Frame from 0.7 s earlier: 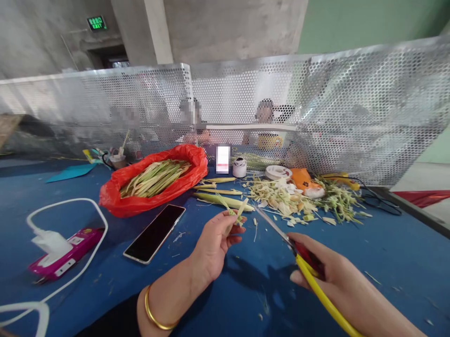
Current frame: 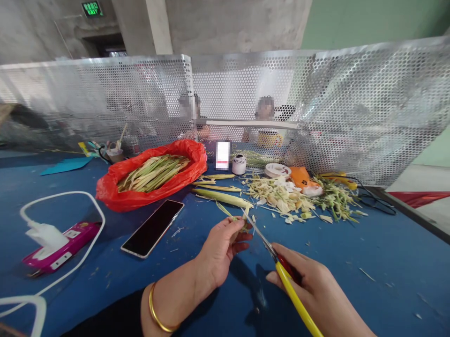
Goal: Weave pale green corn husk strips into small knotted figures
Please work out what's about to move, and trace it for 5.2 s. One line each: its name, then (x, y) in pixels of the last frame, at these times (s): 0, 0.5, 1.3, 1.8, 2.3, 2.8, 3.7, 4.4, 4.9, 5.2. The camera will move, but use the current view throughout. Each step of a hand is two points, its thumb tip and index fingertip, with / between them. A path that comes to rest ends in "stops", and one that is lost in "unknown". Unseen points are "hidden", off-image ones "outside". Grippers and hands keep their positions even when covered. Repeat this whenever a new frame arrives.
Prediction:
red and yellow handled scissors: (278, 263) (279, 264) (296, 245) (306, 262) (307, 267) (292, 253) (284, 262) (284, 263) (295, 258) (299, 257)
small woven husk figure: (240, 221) (241, 222) (274, 246) (276, 262) (275, 270) (233, 206) (238, 210) (235, 208) (242, 214) (247, 218)
left hand: (245, 220)/(245, 221) (244, 219)/(245, 221) (270, 247)/(268, 242) (265, 242)/(277, 260) (289, 291)/(282, 274) (236, 208)/(239, 203) (242, 212)/(244, 210) (240, 211)/(243, 209) (243, 210)/(241, 211) (247, 213)/(248, 219)
right hand: (267, 270)/(266, 261) (269, 271)/(266, 257) (276, 255)/(275, 235) (274, 276)/(266, 252) (274, 278)/(265, 256) (280, 263)/(277, 237) (276, 268)/(270, 246) (275, 270)/(272, 249) (285, 261)/(279, 237) (288, 265)/(284, 234)

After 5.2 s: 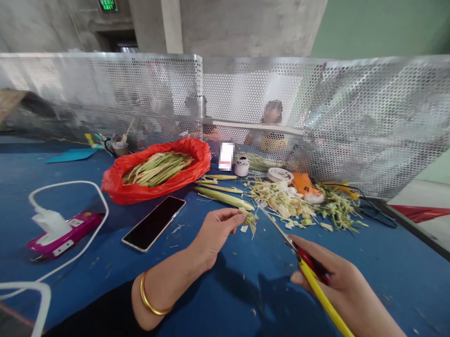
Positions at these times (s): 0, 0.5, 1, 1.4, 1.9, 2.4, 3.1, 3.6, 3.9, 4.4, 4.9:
red and yellow handled scissors: (301, 260) (296, 266) (297, 268) (299, 268) (291, 259) (287, 255) stops
small woven husk figure: (249, 219) (252, 231) (252, 233) (253, 234) (247, 214) (250, 219) (248, 225) (249, 226) (250, 230) (255, 232) (288, 222)
left hand: (249, 214)/(250, 220) (252, 223)/(260, 223) (253, 225)/(260, 226) (253, 226)/(258, 231) (249, 222)/(250, 215) (253, 226)/(248, 220) (258, 231)/(253, 229) (256, 229)/(250, 229) (254, 223)/(252, 229) (256, 224)/(251, 231) (255, 226)/(254, 233)
right hand: (288, 268)/(284, 238) (286, 277)/(279, 240) (287, 276)/(277, 243) (288, 275)/(278, 245) (295, 268)/(286, 246) (254, 243)/(251, 239) (246, 235)/(246, 254) (246, 239)/(246, 260) (246, 239)/(248, 260) (248, 239)/(254, 253) (284, 214)/(280, 219)

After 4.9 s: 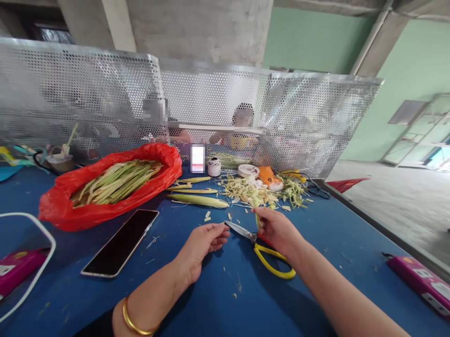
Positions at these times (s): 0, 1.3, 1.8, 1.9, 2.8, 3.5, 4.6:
pale green ear of corn: (201, 200) (203, 203) (204, 212) (208, 218) (211, 215) (193, 205) (186, 213)
long corn husk leaf: hidden hidden hidden hidden hidden (233, 197) (226, 229)
left hand: (229, 223)/(230, 229) (204, 207)/(207, 196) (208, 215)/(213, 208) (214, 222)/(218, 216) (219, 220)/(216, 222) (203, 213)/(202, 211) (184, 188)/(189, 199)
right hand: (252, 207)/(250, 212) (242, 249)/(241, 251) (241, 244)/(238, 247) (243, 234)/(237, 227) (216, 224)/(218, 233) (234, 209)/(239, 217) (223, 232)/(234, 243)

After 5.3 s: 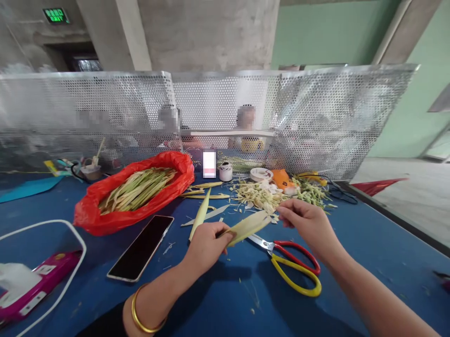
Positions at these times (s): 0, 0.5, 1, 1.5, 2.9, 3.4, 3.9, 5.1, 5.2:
red and yellow handled scissors: (277, 252) (277, 252) (277, 252) (279, 247) (275, 252) (272, 254) (271, 255) (306, 251) (306, 251)
long corn husk leaf: (243, 229) (235, 260) (221, 270) (218, 266) (218, 270) (217, 272) (216, 271) (200, 255) (198, 255)
left hand: (234, 231)/(234, 242) (250, 244)/(247, 252) (238, 239)/(239, 243) (234, 229)/(235, 237) (238, 235)/(239, 241) (237, 230)/(239, 242) (238, 233)/(240, 243) (199, 205)/(204, 208) (198, 206)/(202, 209)
right hand: (276, 206)/(278, 214) (261, 224)/(268, 236) (286, 256)/(272, 237) (296, 257)/(275, 235) (270, 267)/(268, 262) (273, 279)/(262, 256) (266, 270)/(265, 265) (236, 274)/(226, 243) (218, 294)/(207, 256)

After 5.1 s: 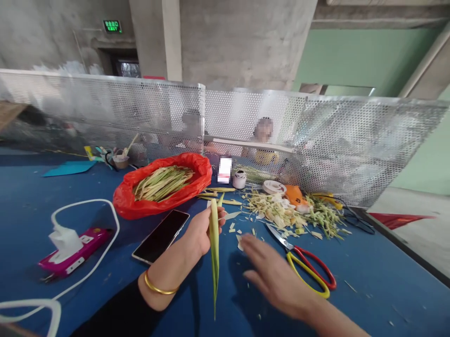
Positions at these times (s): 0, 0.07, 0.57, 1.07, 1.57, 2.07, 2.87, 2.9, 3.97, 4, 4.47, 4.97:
long corn husk leaf: (214, 251) (213, 251) (210, 252) (241, 263) (268, 275) (269, 283) (268, 289) (268, 289) (261, 286) (261, 287) (266, 289) (268, 289)
left hand: (218, 206)/(222, 209) (217, 206)/(220, 210) (216, 211)/(220, 214) (248, 220)/(246, 227) (264, 232)/(260, 235) (267, 238)/(266, 246) (266, 240)/(267, 247) (266, 240)/(266, 247) (267, 236)/(263, 247) (267, 237)/(263, 247) (269, 237)/(263, 249) (270, 238)/(264, 250)
right hand: (246, 276)/(239, 246) (229, 290)/(220, 254) (238, 247)/(230, 230) (260, 243)/(265, 240) (266, 238)/(270, 247) (268, 238)/(269, 243) (267, 242)/(268, 249) (267, 242)/(268, 249) (263, 243)/(267, 250) (263, 243)/(267, 250) (265, 245)/(267, 251) (268, 246)/(269, 253)

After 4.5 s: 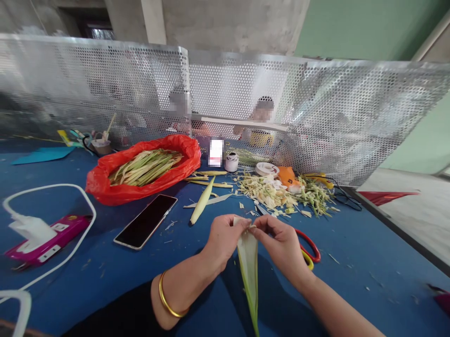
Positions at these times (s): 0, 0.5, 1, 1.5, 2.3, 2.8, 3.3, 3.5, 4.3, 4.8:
long corn husk leaf: (249, 268) (251, 268) (252, 263) (246, 262) (242, 258) (241, 256) (240, 254) (244, 249) (242, 246) (243, 242)
left hand: (255, 218)/(249, 230) (256, 219)/(250, 230) (257, 218)/(256, 225) (250, 218)/(251, 225) (247, 217)/(248, 223) (243, 216)/(244, 223) (242, 212)/(241, 222) (246, 211)/(246, 219) (246, 216)/(244, 225) (248, 214)/(244, 226)
right hand: (251, 226)/(253, 231) (253, 227)/(255, 234) (257, 220)/(259, 225) (252, 225)/(255, 229) (247, 229)/(252, 235) (244, 233)/(251, 241) (242, 234)/(248, 241) (247, 228)/(253, 237) stops

